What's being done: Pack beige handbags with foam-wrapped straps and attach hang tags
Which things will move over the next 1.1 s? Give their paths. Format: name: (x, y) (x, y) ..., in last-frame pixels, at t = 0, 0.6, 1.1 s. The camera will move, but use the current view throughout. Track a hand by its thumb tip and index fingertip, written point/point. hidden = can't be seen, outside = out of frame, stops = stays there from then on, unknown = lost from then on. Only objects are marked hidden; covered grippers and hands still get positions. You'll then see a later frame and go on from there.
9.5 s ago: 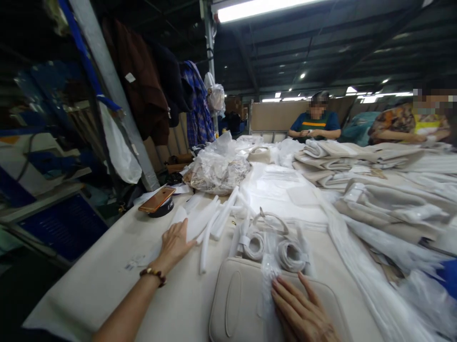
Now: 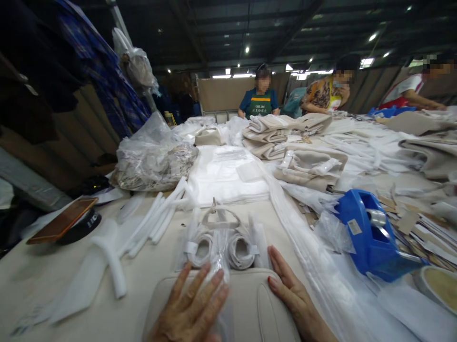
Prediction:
beige handbag with foam-wrapped straps: (224, 294) (206, 263) (196, 245)
right hand: (272, 275)/(271, 248) (124, 239)/(106, 212) (153, 274)/(143, 269)

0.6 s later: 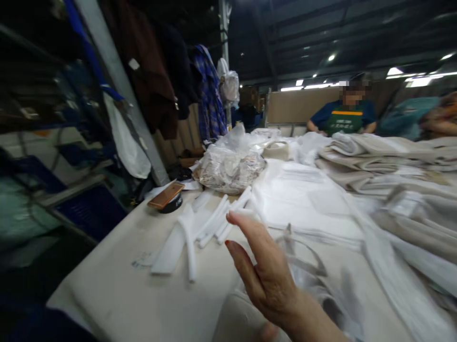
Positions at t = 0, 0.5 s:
beige handbag with foam-wrapped straps: (275, 299) (261, 268)
right hand: (235, 249)/(231, 219) (217, 275)/(211, 266)

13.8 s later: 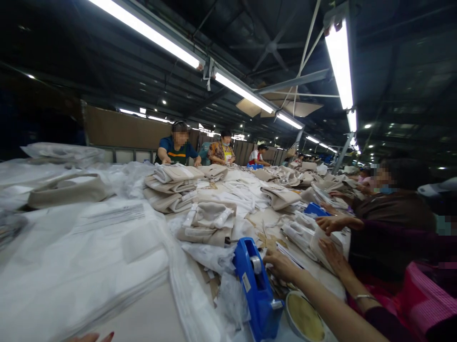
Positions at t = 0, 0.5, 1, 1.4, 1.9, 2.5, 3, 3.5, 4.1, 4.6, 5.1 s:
paper hang tag with string: hidden hidden (243, 239) (165, 300) outside outside (128, 338) (139, 341) outside (134, 334) outside
right hand: (265, 267)/(265, 266) (272, 213)/(275, 219) (239, 211)/(242, 213) (174, 256)/(184, 256) outside outside (145, 319)/(156, 328) (164, 329)/(175, 333) outside (126, 318)/(125, 327) outside

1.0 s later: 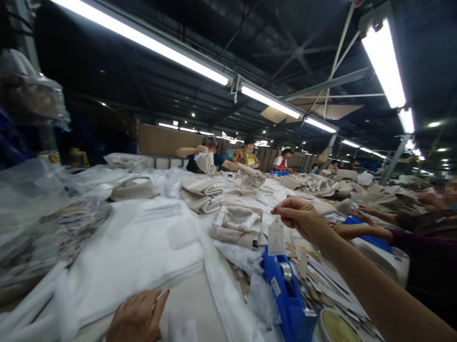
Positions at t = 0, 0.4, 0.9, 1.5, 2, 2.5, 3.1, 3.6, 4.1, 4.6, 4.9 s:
paper hang tag with string: (276, 237) (214, 275) (165, 326) (171, 321) (186, 300) (193, 304) (162, 329) (183, 302) (159, 314) (172, 309) (167, 300)
left hand: (154, 305)/(166, 295) (173, 297)/(179, 294) (172, 303)/(173, 309) (154, 294)/(161, 296) (151, 289)/(159, 291) (153, 290)/(158, 295) (163, 303)/(169, 307) outside/(155, 321) (151, 319)/(159, 325) (130, 341)/outside (126, 334)/outside
right hand: (271, 212)/(273, 215) (220, 242)/(226, 244) (153, 300)/(159, 299) (170, 322)/(170, 315) (196, 289)/(202, 300) (209, 301)/(215, 309) (155, 324)/(157, 315) (178, 289)/(177, 296) (148, 312)/(150, 318) (174, 304)/(168, 312) (176, 281)/(164, 295)

